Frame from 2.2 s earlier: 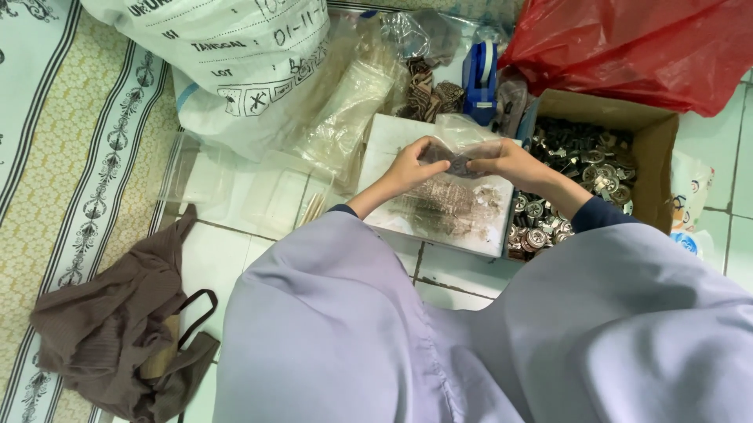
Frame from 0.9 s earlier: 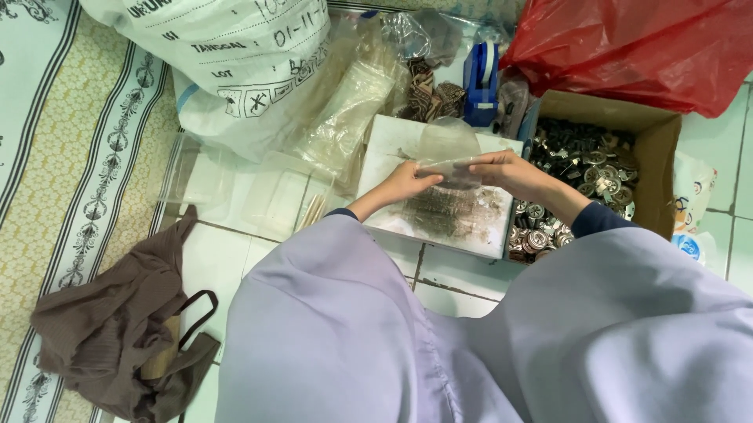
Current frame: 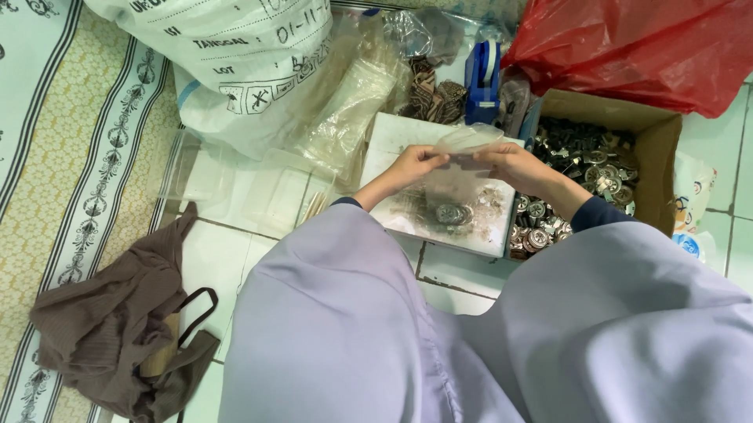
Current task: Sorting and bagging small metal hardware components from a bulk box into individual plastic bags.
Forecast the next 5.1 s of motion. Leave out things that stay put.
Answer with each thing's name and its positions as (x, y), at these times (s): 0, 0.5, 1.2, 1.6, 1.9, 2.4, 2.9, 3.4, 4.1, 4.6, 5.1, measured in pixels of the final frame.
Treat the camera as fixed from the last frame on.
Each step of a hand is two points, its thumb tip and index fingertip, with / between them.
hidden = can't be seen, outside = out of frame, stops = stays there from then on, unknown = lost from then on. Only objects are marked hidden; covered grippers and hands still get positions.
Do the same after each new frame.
clear plastic bag with metal parts: (455, 182) (457, 174) (455, 176) (455, 176) (454, 181) (449, 191) (448, 200) (446, 195) (447, 193) stops
left hand: (448, 158)/(451, 156) (444, 136)/(448, 131) (443, 138)/(448, 130) (442, 140)/(448, 132) (456, 141)/(455, 124) (453, 155)/(460, 151) (450, 175)/(455, 168) (447, 153)/(450, 148) (454, 157)/(460, 154) (442, 146)/(455, 143) (455, 149)/(456, 142)
right hand: (476, 155)/(464, 154) (485, 135)/(473, 133) (488, 135)/(480, 128) (492, 126)/(483, 128) (478, 137)/(473, 141) (464, 164)/(460, 164) (463, 177)/(464, 176) (461, 167)/(462, 169) stops

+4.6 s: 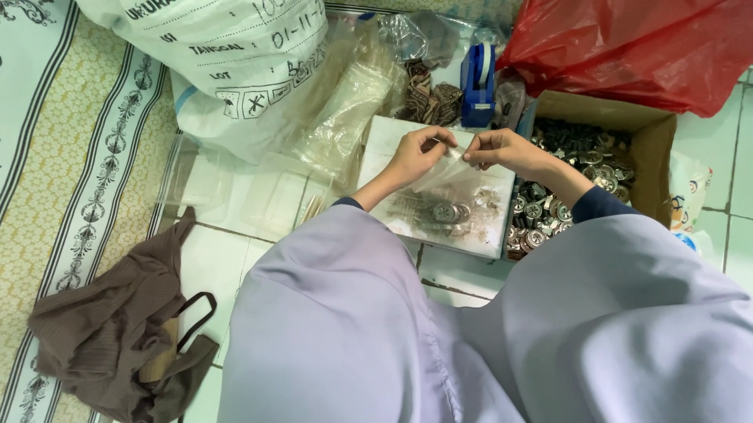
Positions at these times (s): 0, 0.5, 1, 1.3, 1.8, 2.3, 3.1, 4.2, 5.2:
left hand: (443, 146)/(455, 143) (455, 149)/(456, 142) (454, 143)/(456, 138) (444, 127)/(447, 125) (462, 153)/(463, 141) (450, 169)/(444, 165) (450, 168)/(439, 179) (447, 160)/(442, 161) (441, 137)/(439, 141)
right hand: (466, 158)/(467, 162) (463, 163)/(464, 166) (459, 162)/(462, 167) (457, 162)/(461, 167) (462, 173)/(464, 176) (459, 178)/(460, 176) (462, 176)/(458, 167) (464, 173)/(460, 169) (463, 164)/(461, 160)

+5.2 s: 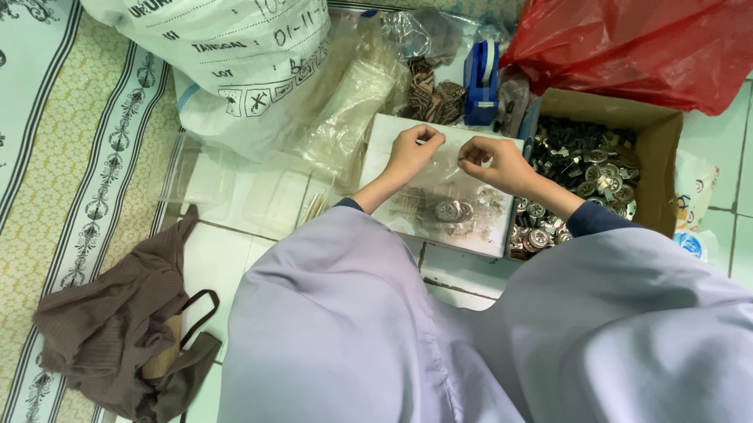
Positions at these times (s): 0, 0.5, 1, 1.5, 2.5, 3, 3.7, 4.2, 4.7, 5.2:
left hand: (442, 136)/(440, 141) (458, 155)/(456, 146) (459, 159)/(458, 147) (440, 135)/(439, 123) (439, 124)/(441, 115) (450, 136)/(449, 133) (450, 138)/(451, 126) (441, 136)/(446, 127) (429, 136)/(440, 135) (435, 153)/(439, 146)
right hand: (464, 163)/(462, 159) (466, 151)/(464, 149) (467, 144)/(466, 140) (496, 120)/(493, 118) (495, 131)/(483, 131) (492, 131)/(478, 135) (482, 141)/(480, 133) (486, 138)/(482, 130) (494, 138)/(486, 134) (488, 145)/(483, 141)

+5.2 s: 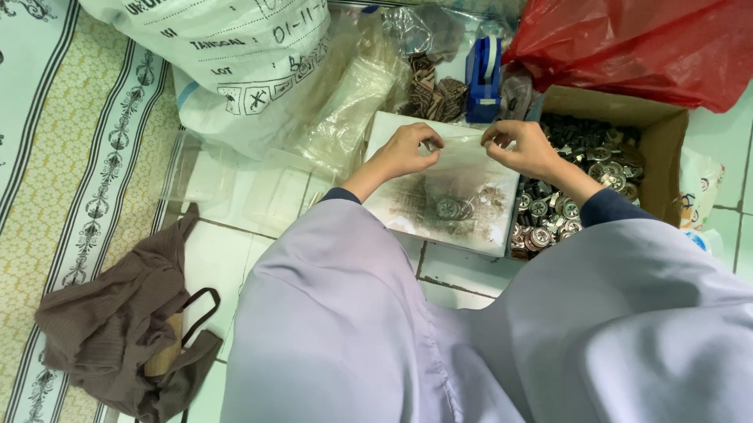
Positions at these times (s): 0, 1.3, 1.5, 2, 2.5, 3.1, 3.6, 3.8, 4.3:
clear plastic bag with metal parts: (454, 180) (452, 185) (451, 187) (450, 191) stops
left hand: (436, 153)/(440, 146) (434, 152)/(439, 141) (433, 157)/(435, 151) (440, 166)/(435, 161) (433, 166)/(431, 160) (437, 168)/(431, 162) (437, 167)/(440, 162) (437, 173)/(440, 167) (437, 175)/(440, 166)
right hand: (489, 145)/(484, 140) (484, 152)/(479, 137) (484, 155)/(480, 151) (479, 166)/(475, 163) (480, 161)/(477, 159) (478, 170)/(476, 163) (479, 175)/(474, 169) (477, 179)/(475, 173) (477, 176)/(475, 167)

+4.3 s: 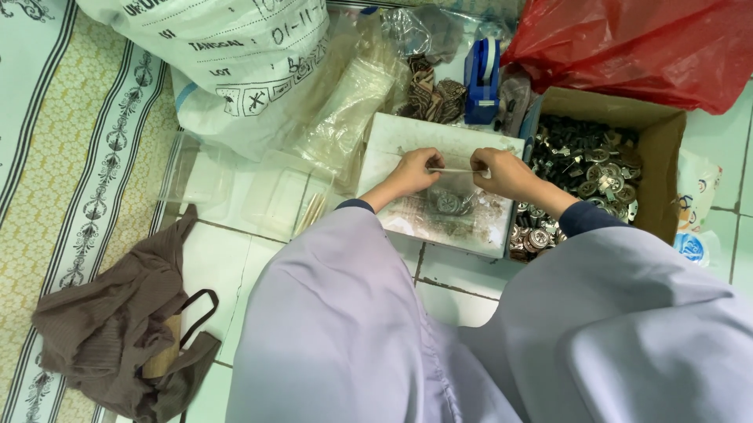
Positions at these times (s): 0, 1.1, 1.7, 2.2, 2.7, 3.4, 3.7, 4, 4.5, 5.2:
clear plastic bag with metal parts: (451, 195) (450, 199) (465, 197) (470, 209) (471, 211) (478, 215) (478, 214) (481, 217) (480, 224) (480, 224)
left hand: (438, 174)/(441, 165) (440, 181)/(441, 175) (450, 191)/(457, 183) (458, 210)/(469, 198) (458, 209)/(466, 207) (467, 214)/(474, 206) (469, 213)/(472, 204) (469, 211)/(478, 200) (466, 213)/(480, 210) (469, 215)/(476, 212)
right hand: (478, 176)/(476, 167) (473, 186)/(468, 176) (491, 190)/(482, 184) (493, 211)/(486, 203) (493, 208)/(480, 193) (495, 212)/(488, 206) (494, 206)/(490, 203) (495, 201)/(490, 200) (490, 208)/(481, 215) (494, 206)/(482, 218)

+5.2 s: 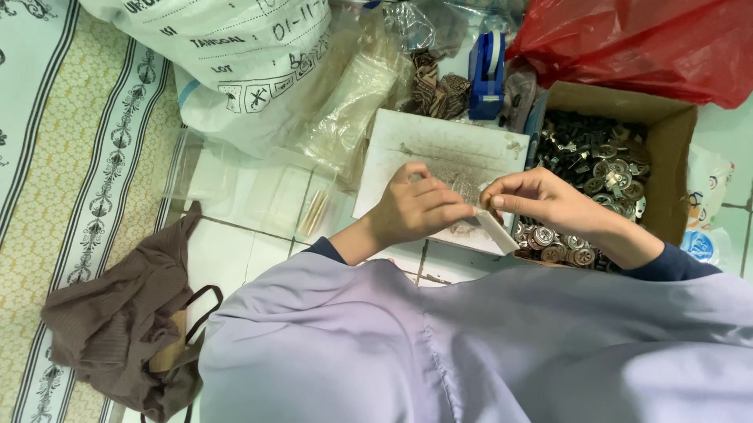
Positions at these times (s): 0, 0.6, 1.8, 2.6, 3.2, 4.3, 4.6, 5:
clear plastic bag with metal parts: (481, 220) (479, 204) (494, 180) (488, 170) (484, 164) (485, 172) (480, 177) (478, 191)
left hand: (470, 211)/(477, 207) (467, 193)/(474, 186) (481, 169)/(482, 162) (476, 162)/(478, 155) (473, 152)/(475, 146) (481, 152)/(490, 168) (477, 183)/(478, 173) (480, 214)/(481, 202)
right hand: (496, 201)/(484, 213) (490, 189)/(484, 194) (499, 199)/(508, 198) (501, 203)/(504, 201) (567, 122)/(512, 129) (499, 171)/(491, 157) (493, 214)/(493, 177) (513, 225)/(515, 199)

